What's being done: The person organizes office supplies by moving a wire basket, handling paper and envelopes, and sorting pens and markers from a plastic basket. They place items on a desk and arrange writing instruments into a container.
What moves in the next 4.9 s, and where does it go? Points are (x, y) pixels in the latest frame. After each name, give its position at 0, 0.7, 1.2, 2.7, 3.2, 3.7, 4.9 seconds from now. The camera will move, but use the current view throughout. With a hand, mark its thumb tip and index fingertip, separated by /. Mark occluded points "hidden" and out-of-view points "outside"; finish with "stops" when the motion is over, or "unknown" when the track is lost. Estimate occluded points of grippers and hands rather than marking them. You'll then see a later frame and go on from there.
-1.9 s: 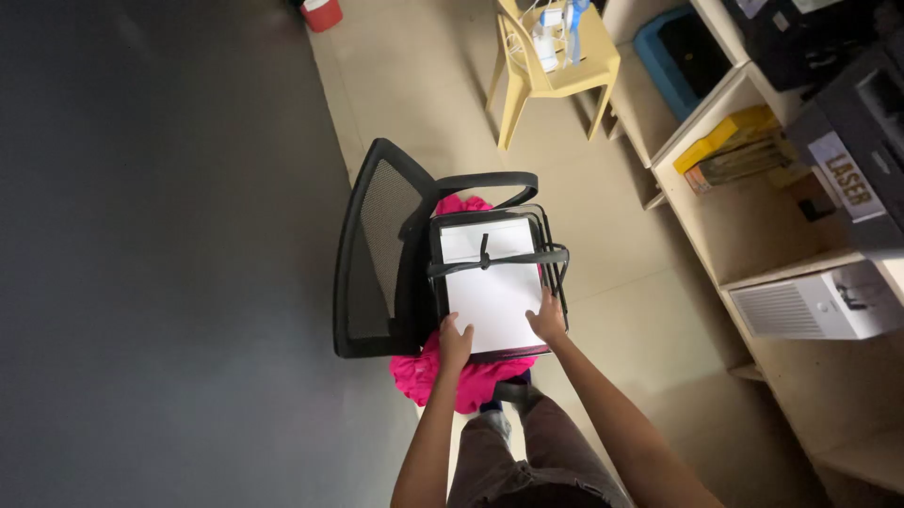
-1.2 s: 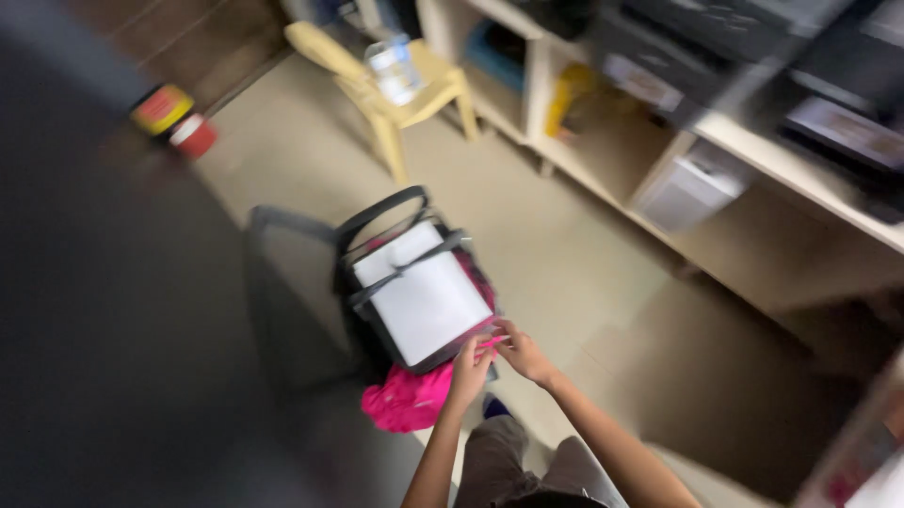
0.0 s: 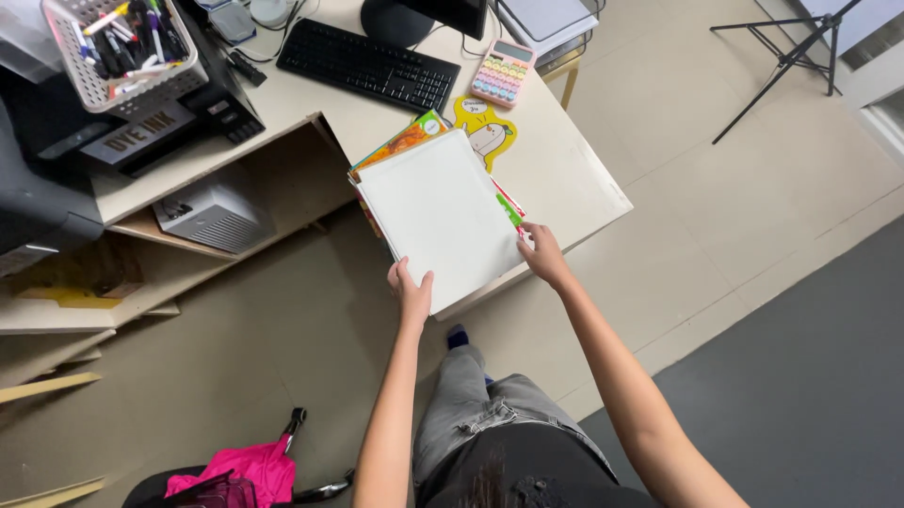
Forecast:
stack of white folders: (438, 219) (451, 215) (457, 205) (475, 202) (429, 199) (429, 208) outside
left hand: (431, 273)/(405, 256) (430, 259)/(401, 246) (438, 244)/(410, 234) (443, 232)/(420, 232) (395, 233)/(365, 228) (394, 254)/(372, 251) outside
right hand: (518, 241)/(522, 224) (514, 219)/(525, 217) (509, 203)/(522, 197) (524, 200)/(524, 198) (473, 191)/(476, 178) (476, 203)/(477, 193) (313, 471)/(313, 462)

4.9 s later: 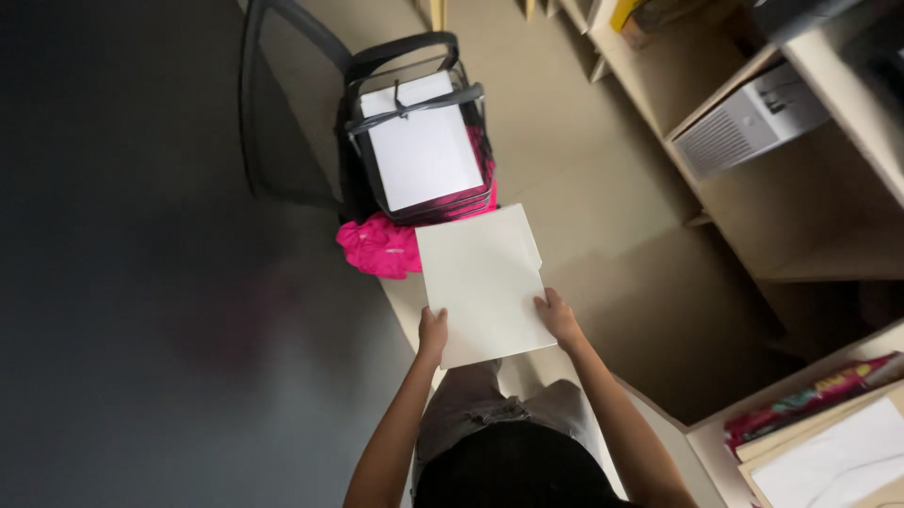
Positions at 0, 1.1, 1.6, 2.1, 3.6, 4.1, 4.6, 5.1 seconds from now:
black wire mesh paper tray: (421, 144) (421, 144) (421, 144) (421, 144) (467, 205) (613, 281) outside outside
stack of white folders: (483, 285) (434, 210) (421, 190) (425, 192) hidden hidden hidden hidden
left hand: (444, 309)/(437, 306) (403, 215)/(390, 212) (391, 204)/(391, 201) (388, 204)/(385, 206) (393, 178)/(397, 185) (571, 196)/(569, 206) outside/(767, 504) outside
right hand: (537, 298)/(541, 292) (474, 231)/(473, 232) (463, 174)/(466, 177) (464, 184)/(470, 180) (523, 178)/(527, 188) (703, 349)/(691, 357) outside outside

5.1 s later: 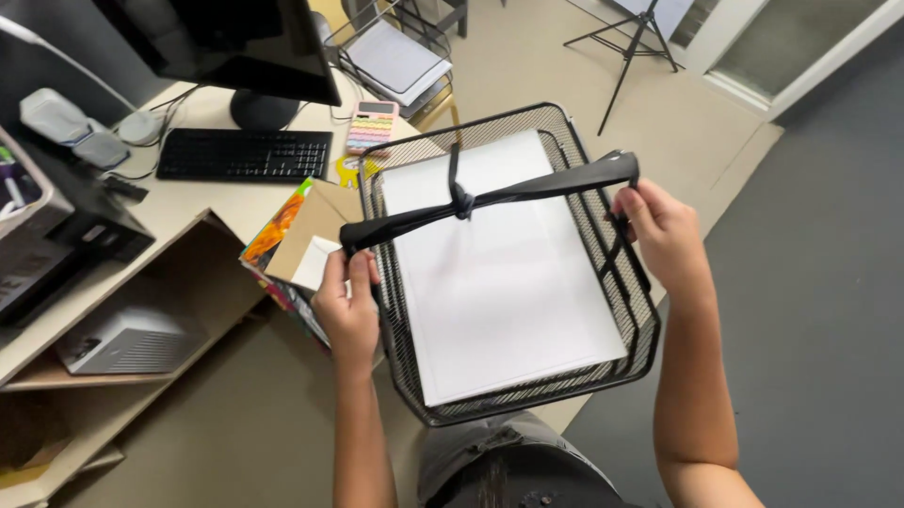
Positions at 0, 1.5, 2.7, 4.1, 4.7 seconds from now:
black wire mesh paper tray: (501, 265) (473, 103) (489, 109) (431, 102) (422, 102)
brown and white envelopes: (322, 237) (322, 237) (322, 237) (340, 256) (327, 251)
left hand: (359, 253)/(368, 264) (414, 139)/(418, 147) (441, 175)/(424, 173) (434, 218)/(426, 207) (426, 219)/(421, 212)
right hand: (626, 191)/(619, 208) (515, 68)/(511, 72) (530, 71)/(530, 44) (423, 175)/(402, 153) (415, 188)/(388, 155)

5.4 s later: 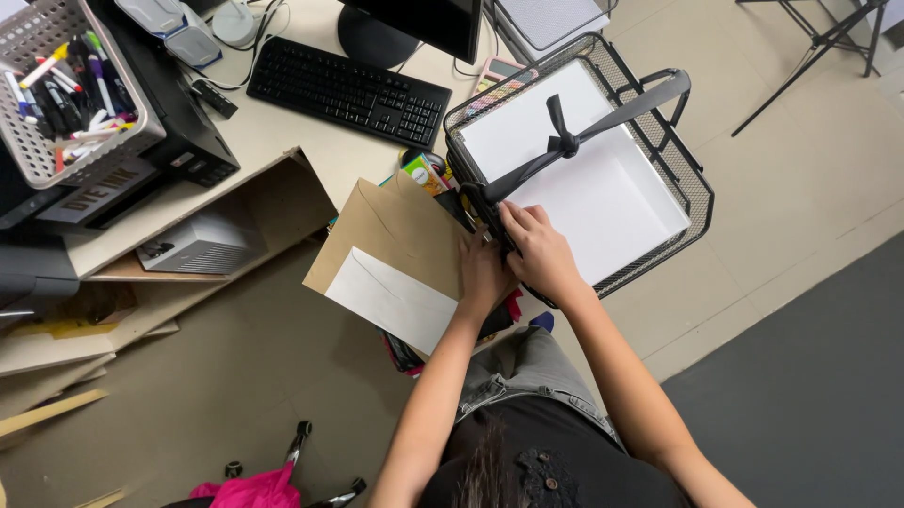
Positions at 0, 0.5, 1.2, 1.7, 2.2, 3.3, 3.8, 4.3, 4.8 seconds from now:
black wire mesh paper tray: (575, 172) (581, 179) (580, 180) (583, 189) (591, 191) (580, 207) (587, 203) (594, 203) (623, 184)
brown and white envelopes: (395, 262) (393, 271) (394, 267) (391, 264) (391, 265) (473, 283) stops
left hand: (512, 253)/(508, 239) (511, 259)/(507, 242) (509, 251)/(504, 238) (508, 257)/(504, 252) (511, 263)/(508, 255) (503, 287)/(490, 277) (556, 299)/(540, 292) (563, 296)/(549, 287) (582, 299)/(549, 292)
right hand: (518, 251)/(502, 205) (521, 255)/(508, 210) (522, 257)/(506, 208) (523, 261)/(508, 211) (527, 266)/(512, 215) (703, 167)/(677, 164) (680, 167)/(655, 161) (675, 164)/(650, 158) (783, 134)/(779, 104)

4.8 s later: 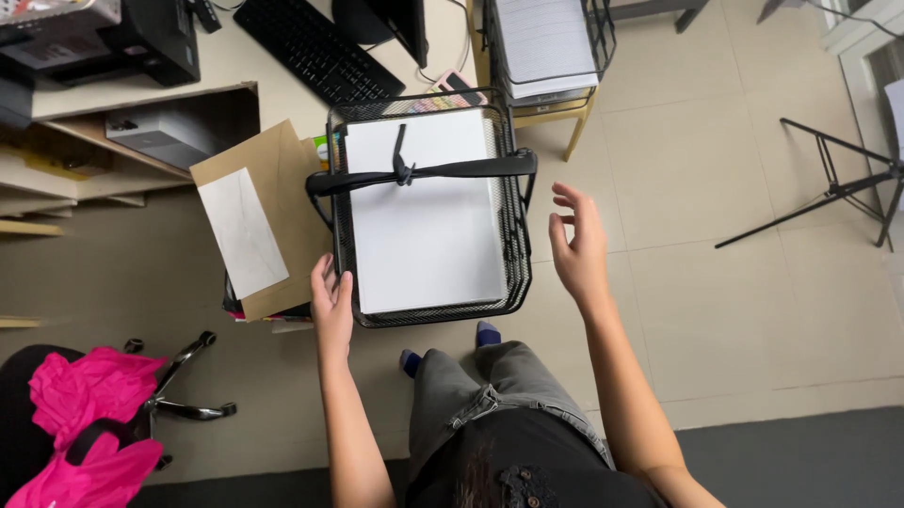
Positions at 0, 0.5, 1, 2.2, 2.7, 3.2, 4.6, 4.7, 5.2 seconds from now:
brown and white envelopes: (264, 219) (265, 230) (290, 207) (310, 211) (311, 204) (317, 213) (294, 224) (279, 222) (261, 234)
stack of colorful books with black pouch: (243, 303) (243, 303) (243, 303) (243, 303) (270, 212) (283, 224) (284, 230) (269, 229) (256, 241)
left hand: (346, 274)/(328, 255) (252, 301)/(250, 285) (260, 263)/(246, 252) (252, 228)/(265, 223) (239, 208)/(282, 220) (272, 235)/(290, 243) (250, 245)/(271, 256) (240, 243)/(235, 239) (323, 225)/(307, 195)
right hand: (553, 217)/(557, 186) (327, 364)/(305, 328) (323, 257)/(321, 226) (336, 250)/(373, 231) (358, 252)/(386, 258) (341, 259)/(378, 265) (319, 289)/(360, 269) (296, 295)/(337, 276) (486, 200)/(504, 180)

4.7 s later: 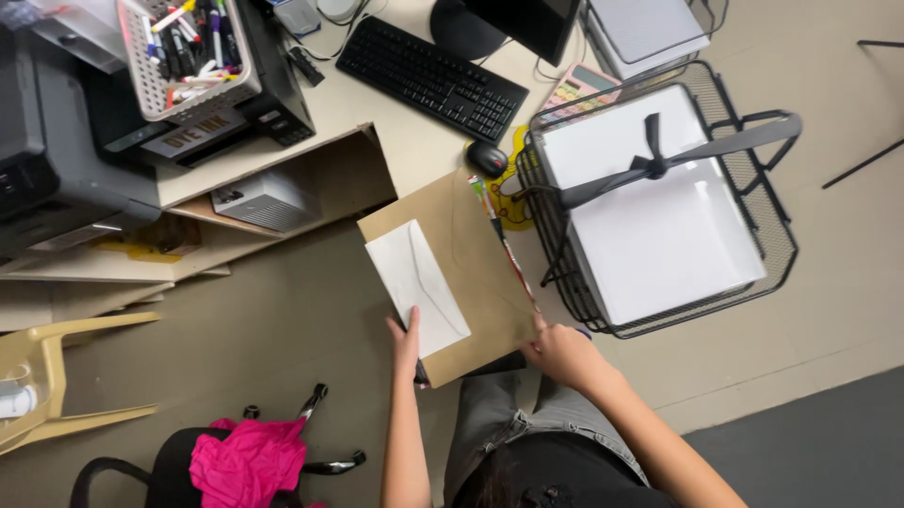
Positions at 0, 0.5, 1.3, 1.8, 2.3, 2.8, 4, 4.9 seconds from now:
black wire mesh paper tray: (653, 202) (653, 202) (644, 219) (647, 229) (634, 194) stops
brown and white envelopes: (446, 277) (432, 294) (432, 294) (432, 294) (464, 266) (457, 253) (454, 218) (489, 345)
stack of colorful books with black pouch: (460, 285) (473, 300) stops
left hand: (415, 309)/(393, 306) (566, 262)/(535, 237) (529, 246)/(528, 238) (530, 259)/(514, 249) (462, 313)/(452, 302) (429, 299)/(411, 294) (414, 265)/(396, 259) (498, 424)/(471, 403)
right hand: (526, 344)/(553, 313) (757, 188)/(788, 161) (726, 166)/(724, 166) (732, 201)/(751, 189) (535, 367)/(515, 330) (503, 283)/(512, 247) (513, 256)/(518, 241) (590, 370)/(598, 358)

